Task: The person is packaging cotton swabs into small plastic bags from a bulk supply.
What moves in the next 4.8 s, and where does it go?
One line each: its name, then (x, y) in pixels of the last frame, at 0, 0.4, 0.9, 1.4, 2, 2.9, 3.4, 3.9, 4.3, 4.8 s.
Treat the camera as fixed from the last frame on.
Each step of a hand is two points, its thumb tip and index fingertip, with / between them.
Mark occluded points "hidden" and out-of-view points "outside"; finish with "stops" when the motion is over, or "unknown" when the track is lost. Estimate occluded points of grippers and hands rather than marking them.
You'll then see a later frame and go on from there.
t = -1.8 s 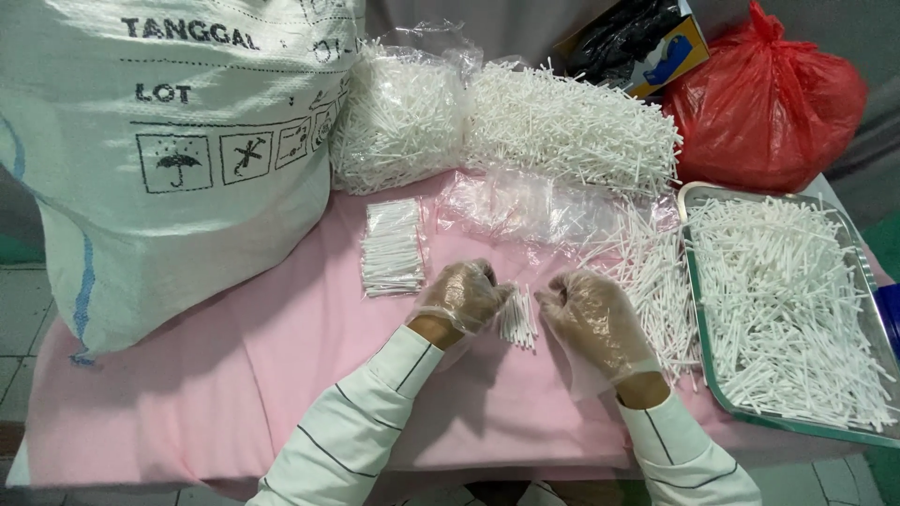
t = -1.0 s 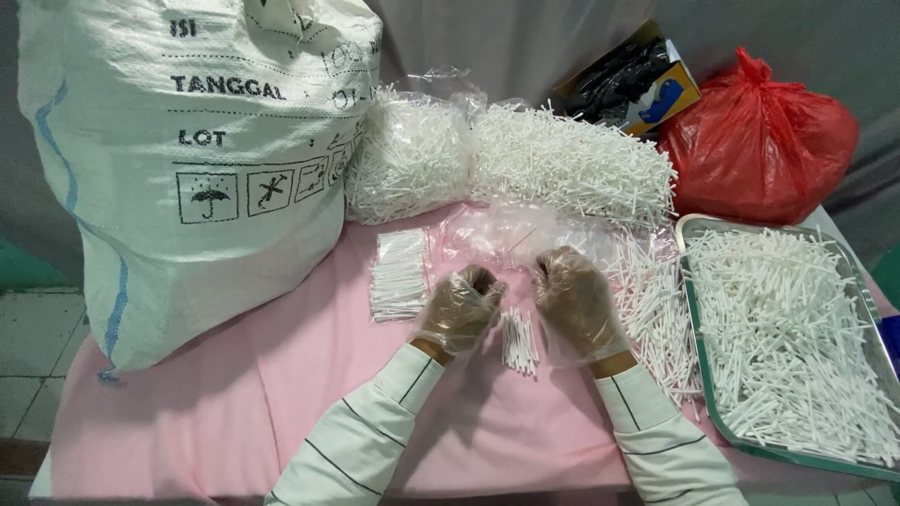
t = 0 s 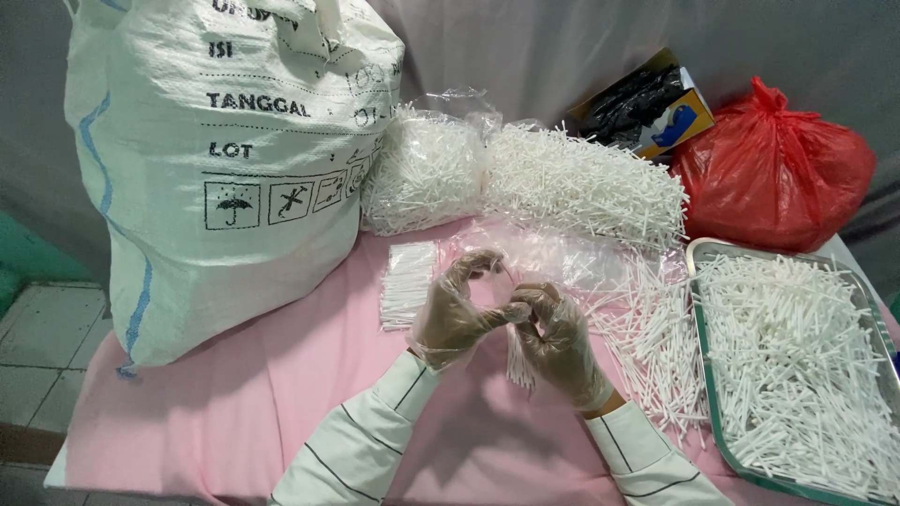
small clear zip bag: (492, 285) (493, 291) (493, 295) (490, 297) (491, 297) (489, 295) (494, 300) (488, 303) (495, 307) (495, 306)
small bundle of white cotton swabs: (519, 358) (519, 358) (519, 358) (519, 358) (519, 342) (535, 301) (512, 297) (499, 309) stops
left hand: (528, 317)/(497, 250) (496, 308)/(478, 272) (505, 312)/(493, 302) (471, 321)/(460, 296) (519, 317)/(490, 278) (503, 311)/(477, 281) (454, 343)/(475, 285) (512, 326)/(500, 284) (532, 288)/(505, 281) (491, 286)/(497, 286)
right hand: (512, 304)/(513, 285) (518, 310)/(524, 285) (497, 319)/(500, 280) (536, 347)/(554, 336) (528, 348)/(531, 345) (563, 349)/(554, 313) (530, 319)/(540, 305) (522, 318)/(513, 306) (525, 308)/(524, 296) (513, 306)/(513, 297)

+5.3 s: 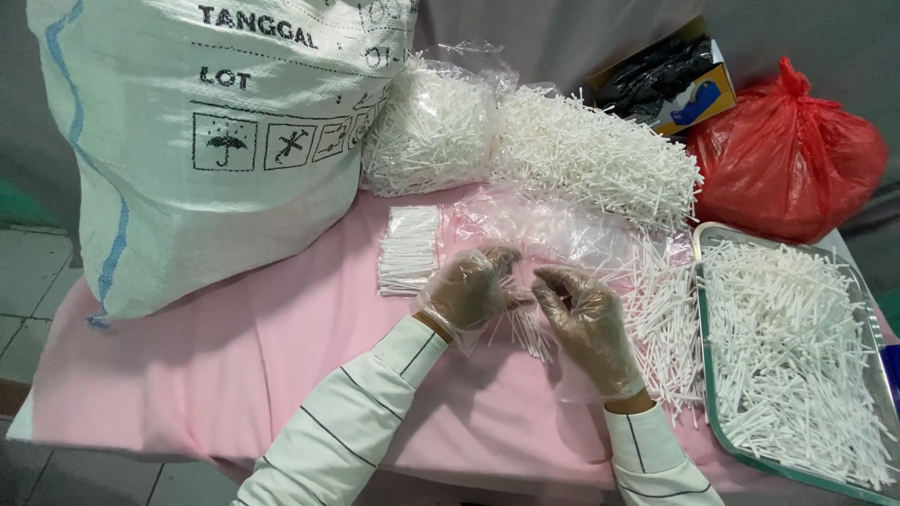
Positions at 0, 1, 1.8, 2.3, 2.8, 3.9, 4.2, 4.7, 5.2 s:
small clear zip bag: (502, 281) (499, 267) (493, 278) (513, 299) (512, 300) (508, 294) (503, 284) (506, 273) (505, 282)
small bundle of white cotton swabs: (509, 285) (501, 273) (496, 282) (522, 299) (524, 297) (519, 295) (510, 285) (509, 276) (511, 283)
left hand: (477, 292)/(481, 260) (466, 270)/(492, 246) (459, 269)/(491, 250) (475, 304)/(479, 280) (471, 308)/(486, 281) (511, 328)/(549, 257) (551, 297)/(545, 243) (547, 262)/(520, 246) (445, 312)/(490, 263)
right hand: (525, 298)/(533, 272) (518, 337)/(531, 319) (568, 306)/(565, 296) (534, 301)/(539, 277) (541, 290)/(541, 287) (550, 293)/(555, 285) (520, 333)/(543, 345) (538, 331)/(545, 337) (563, 338)/(594, 291)

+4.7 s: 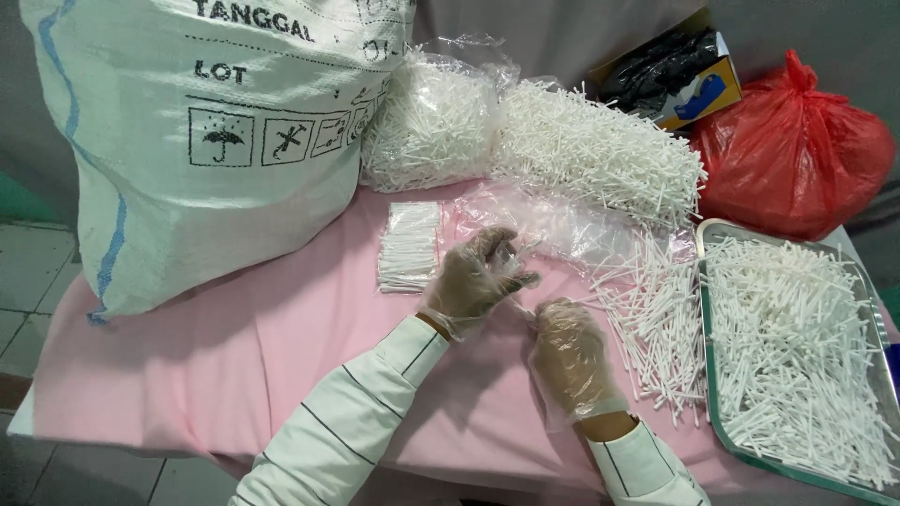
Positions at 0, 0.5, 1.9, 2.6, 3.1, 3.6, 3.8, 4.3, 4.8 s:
small clear zip bag: (503, 261) (502, 269) (520, 295) (520, 293) (521, 281) (523, 286) (525, 290) (523, 289) (508, 278)
small bundle of white cotton swabs: (506, 264) (508, 270) (533, 301) (528, 297) (529, 285) (533, 292) (529, 293) (527, 293) (509, 281)
left hand: (544, 249)/(517, 234) (442, 299)/(487, 250) (520, 283)/(522, 276) (530, 276)/(522, 232) (547, 302)/(537, 253) (561, 307)/(552, 261) (502, 297)/(534, 265) (545, 295)/(556, 247) (509, 249)/(517, 218)
right hand: (535, 319)/(542, 325) (559, 324)/(590, 277) (559, 293)/(554, 271) (571, 297)/(578, 290) (546, 329)/(555, 322) (558, 284)/(562, 288) (540, 306)/(552, 282) (531, 282)/(536, 272) (501, 289)/(497, 255)

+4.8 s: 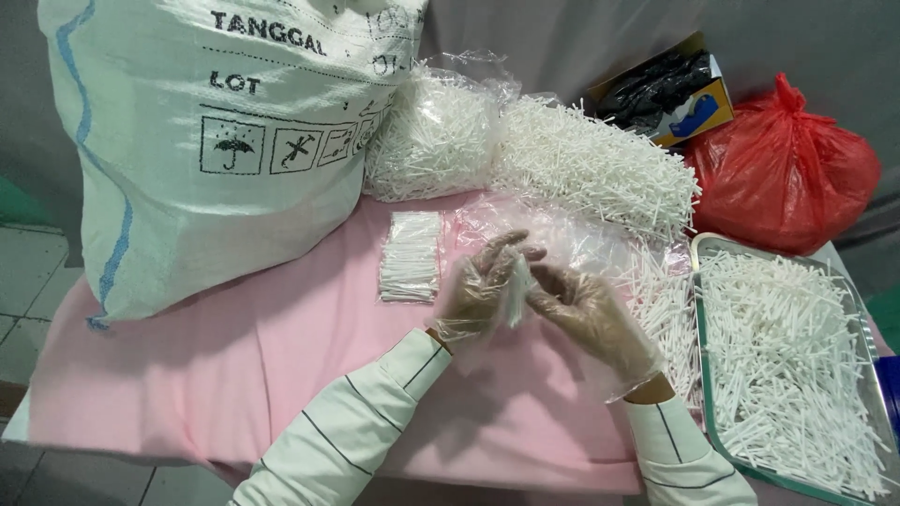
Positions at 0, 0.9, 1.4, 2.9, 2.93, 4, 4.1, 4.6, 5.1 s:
small clear zip bag: (516, 290) (531, 289) (535, 301) (535, 321) (535, 321) (521, 305) (530, 307) (533, 281) (517, 259)
small bundle of white cotton swabs: (517, 292) (531, 289) (535, 304) (534, 325) (535, 325) (520, 308) (530, 311) (532, 282) (515, 260)
left hand: (517, 261)/(525, 231) (499, 307)/(505, 296) (507, 315)/(494, 295) (515, 323)/(505, 290) (514, 324)/(504, 291) (506, 298)/(502, 288) (504, 303)/(525, 290) (532, 306)/(547, 277) (523, 256)/(502, 219)
right hand: (512, 300)/(507, 267) (538, 315)/(544, 310) (544, 304)/(568, 240) (550, 314)/(542, 278) (550, 314)/(541, 279) (553, 305)/(554, 295) (558, 311)/(559, 295) (567, 292)/(578, 266) (542, 286)/(546, 277)

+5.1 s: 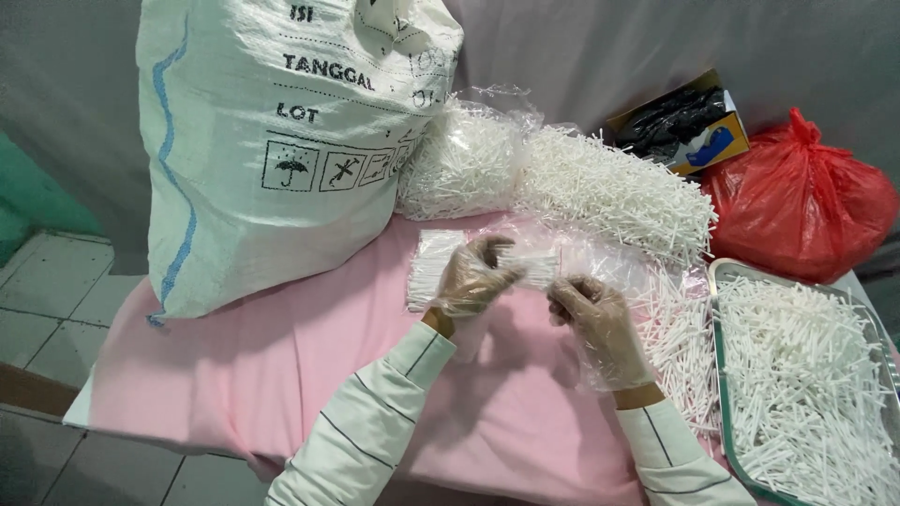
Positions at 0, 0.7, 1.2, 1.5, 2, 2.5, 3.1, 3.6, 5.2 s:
small clear zip bag: (527, 268) (459, 253) (462, 238) stops
small bundle of white cotton swabs: (526, 270) (459, 254) (461, 239) stops
handful of white cotton swabs: hidden hidden hidden hidden hidden hidden (704, 344) (732, 322) (626, 316)
left hand: (533, 264)/(514, 230) (435, 228)/(420, 230) (489, 267)/(494, 239) (591, 359)/(577, 311) (650, 347)/(654, 355) (633, 319)/(646, 328) (614, 313)/(638, 320) (619, 317)/(638, 325) (602, 300)/(626, 312)
right hand: (550, 292)/(554, 284) (465, 270)/(474, 264) (585, 328)/(605, 292) (703, 350)/(715, 352) (688, 340)/(712, 361) (669, 357)/(700, 362) (677, 358)/(700, 337) (764, 328)/(741, 304) (616, 339)/(613, 344)

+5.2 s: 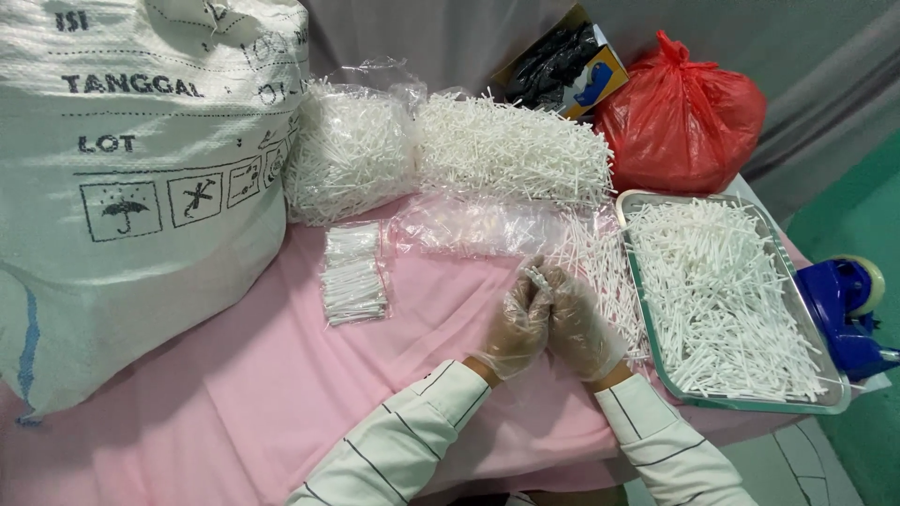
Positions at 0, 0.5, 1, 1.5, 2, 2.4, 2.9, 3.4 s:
left hand: (504, 277)/(522, 286) (559, 269)/(554, 258) (505, 261)/(498, 239) (517, 254)/(512, 224) (526, 262)/(523, 240) (510, 259)/(507, 234) (517, 274)/(509, 267) (505, 277)/(512, 300)
right hand: (542, 299)/(540, 304) (542, 264)/(543, 282) (515, 268)/(511, 261) (485, 257)/(500, 271) (487, 279)/(501, 258) (503, 310)/(505, 250) (548, 238)/(540, 234) (544, 288)/(520, 237)

